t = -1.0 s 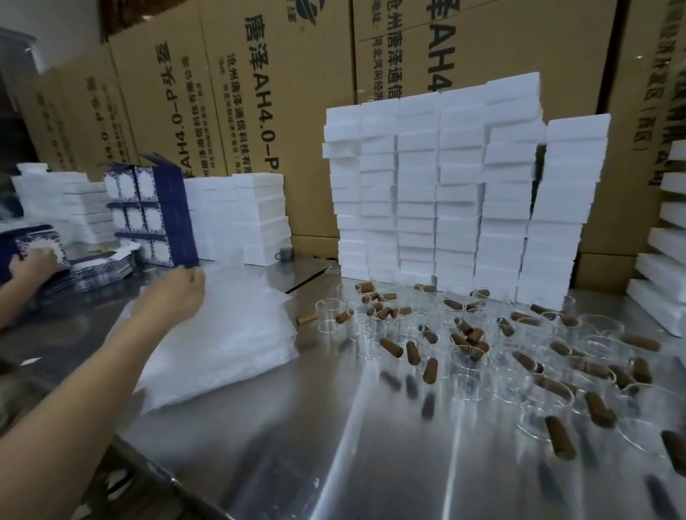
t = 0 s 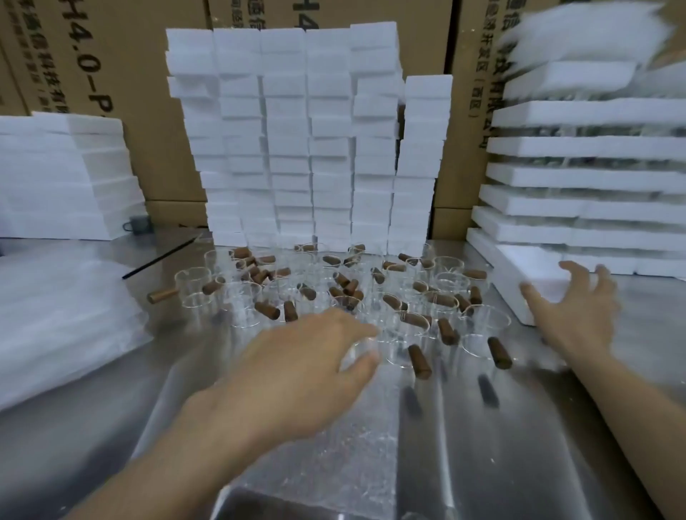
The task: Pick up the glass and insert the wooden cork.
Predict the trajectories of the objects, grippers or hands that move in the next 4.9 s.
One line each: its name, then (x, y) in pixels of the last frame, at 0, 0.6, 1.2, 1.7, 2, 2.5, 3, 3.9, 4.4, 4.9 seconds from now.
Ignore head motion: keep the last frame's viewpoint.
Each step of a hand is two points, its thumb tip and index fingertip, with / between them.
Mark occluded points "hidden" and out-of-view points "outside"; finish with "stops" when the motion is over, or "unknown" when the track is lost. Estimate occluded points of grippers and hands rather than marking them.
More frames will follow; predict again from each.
bubble wrap bag: (338, 450) (346, 385) stops
glass cup with wooden handle: (405, 343) (401, 344) (387, 279) (390, 232) (388, 231) (381, 254) (403, 246) (387, 264) (399, 262) (386, 274)
left hand: (385, 347)/(384, 313) (414, 343)/(410, 335) (397, 278)/(400, 277) (389, 257)/(338, 216) (388, 264)/(403, 260) (401, 282)/(394, 284) (398, 279)/(393, 273) (368, 253)/(410, 267) (380, 261)/(394, 275) (377, 268)/(395, 288)
right hand: (524, 285)/(560, 266) (436, 286)/(443, 298) (409, 295)/(441, 312) (400, 274)/(398, 281) (391, 279)/(385, 284) (381, 297)/(361, 297) (390, 292)/(364, 299) (381, 304)/(405, 256) (393, 292)/(417, 247) (388, 304)/(409, 254)

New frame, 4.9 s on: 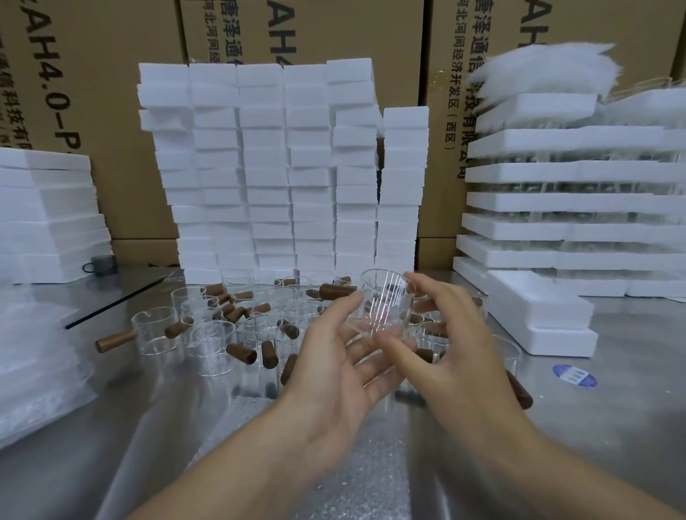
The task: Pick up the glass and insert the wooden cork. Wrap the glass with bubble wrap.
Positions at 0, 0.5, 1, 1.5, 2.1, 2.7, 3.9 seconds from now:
bubble wrap bag: (343, 472) (343, 472) (343, 472) (343, 472) (329, 493) (349, 329) (358, 367)
glass cup with wooden handle: (379, 301) (384, 300) (383, 297) (361, 301) (452, 264) (452, 243) (409, 256)
left hand: (369, 294)/(390, 317) (359, 285)/(400, 313) (357, 282)/(406, 315) (348, 273)/(371, 303) (402, 438)/(360, 439) (281, 240)/(294, 265) (357, 285)/(364, 301)
right hand: (385, 336)/(404, 276) (387, 334)/(404, 279) (386, 334)/(399, 281) (388, 330)/(374, 333) (459, 288)/(441, 307) (463, 277)/(437, 300) (426, 294)/(404, 314)

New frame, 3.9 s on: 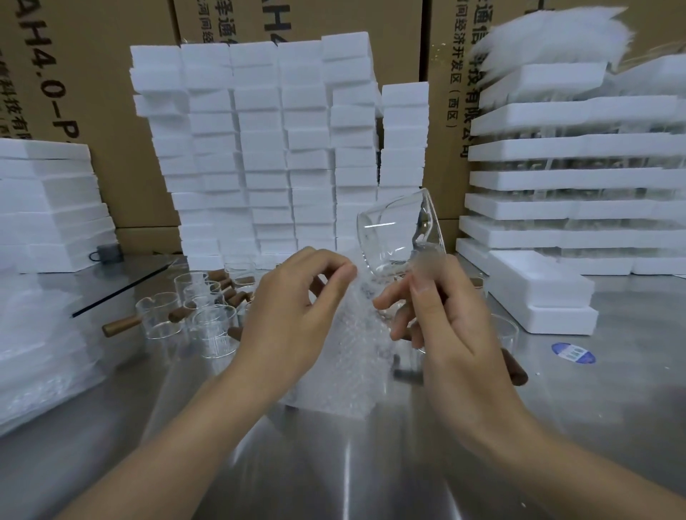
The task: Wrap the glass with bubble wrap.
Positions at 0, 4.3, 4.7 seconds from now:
bubble wrap bag: (343, 343) (424, 329) (381, 268)
glass cup with wooden handle: (400, 236) (364, 308) (337, 268)
left hand: (351, 266)/(358, 281) (379, 294)/(368, 265) (328, 241)/(330, 245)

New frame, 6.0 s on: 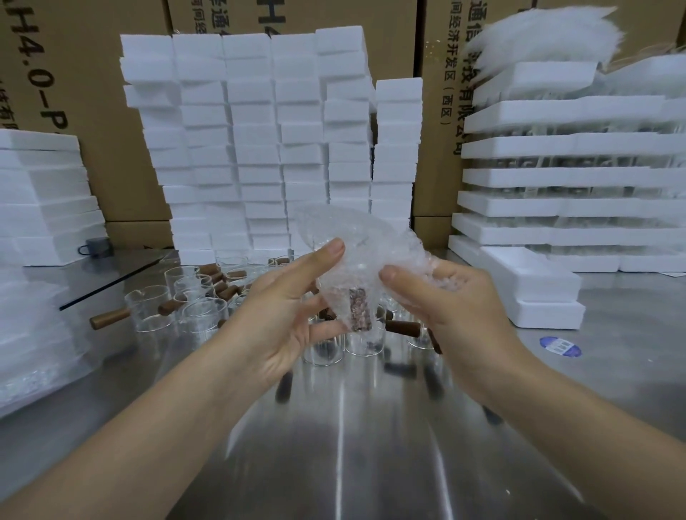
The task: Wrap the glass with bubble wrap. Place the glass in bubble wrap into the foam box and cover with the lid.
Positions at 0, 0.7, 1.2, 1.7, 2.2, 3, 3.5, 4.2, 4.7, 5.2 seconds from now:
white foam box base: (532, 273) (532, 273) (532, 273) (532, 273) (532, 273) (520, 264) (392, 235) (372, 392) (379, 405) (379, 405)
bubble wrap bag: (364, 263) (360, 291) (376, 313) (365, 303) (384, 332) (312, 250) (244, 209) (363, 291) (366, 352) (358, 359)
glass cup with wooden handle: (354, 268) (359, 283) (373, 305) (364, 293) (384, 321) (311, 259) (245, 217) (351, 292) (360, 352) (352, 358)
left hand: (349, 251)/(356, 254) (357, 257)/(368, 246) (372, 274)/(388, 269) (363, 256)/(375, 249) (394, 286)/(402, 273) (322, 238)/(326, 248) (264, 196)/(266, 205) (377, 311)/(364, 255) (360, 377)/(363, 313) (352, 368)/(358, 317)
right hand: (387, 270)/(383, 273) (393, 289)/(363, 287) (402, 287)/(409, 272) (394, 287)/(373, 313) (397, 295)/(411, 286) (523, 285)/(541, 276) (451, 244)/(462, 270) (403, 380)/(445, 390) (408, 381)/(442, 383) (403, 369)/(442, 374)

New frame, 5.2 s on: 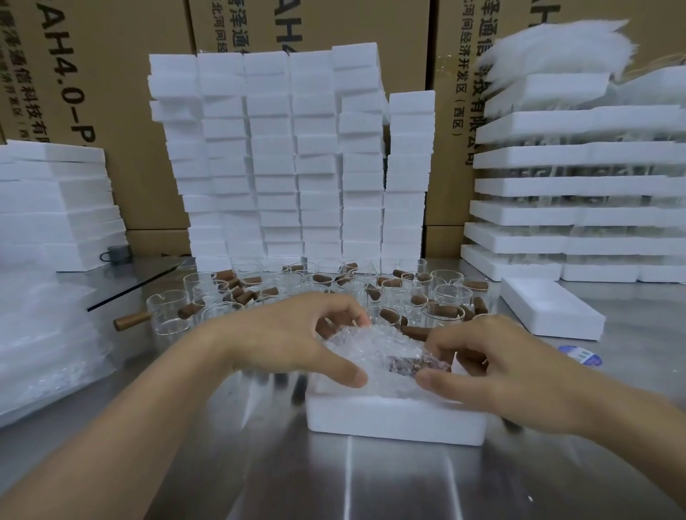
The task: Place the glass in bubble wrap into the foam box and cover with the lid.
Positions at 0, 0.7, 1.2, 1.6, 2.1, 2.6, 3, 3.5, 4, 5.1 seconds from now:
white foam box lid: (551, 308) (551, 308) (545, 304) (515, 230) (423, 232) (385, 314) (370, 331) (469, 235) (466, 245) (420, 287)
bubble wrap bag: (381, 357) (379, 362) (392, 362) (392, 362) (373, 379) (373, 379) (373, 379) (373, 379) (365, 375) (410, 371)
glass cup with wooden handle: (373, 357) (373, 364) (385, 365) (386, 364) (370, 378) (370, 378) (370, 378) (370, 378) (365, 374) (406, 371)
left hand: (370, 370)/(375, 321) (375, 371)/(385, 321) (412, 365)/(401, 335) (416, 363)/(411, 326) (292, 222)/(319, 202) (325, 250)/(338, 246) (335, 283)/(336, 287) (323, 314)/(322, 324) (316, 365)/(313, 370) (352, 377)/(345, 374)
right hand: (421, 373)/(460, 379) (427, 344)/(435, 354) (557, 333)/(561, 304) (536, 264)/(534, 255) (493, 248)/(477, 255) (455, 299)/(424, 300) (446, 287)/(421, 253) (529, 239)/(537, 222) (533, 234)/(531, 219) (482, 271)/(472, 245)

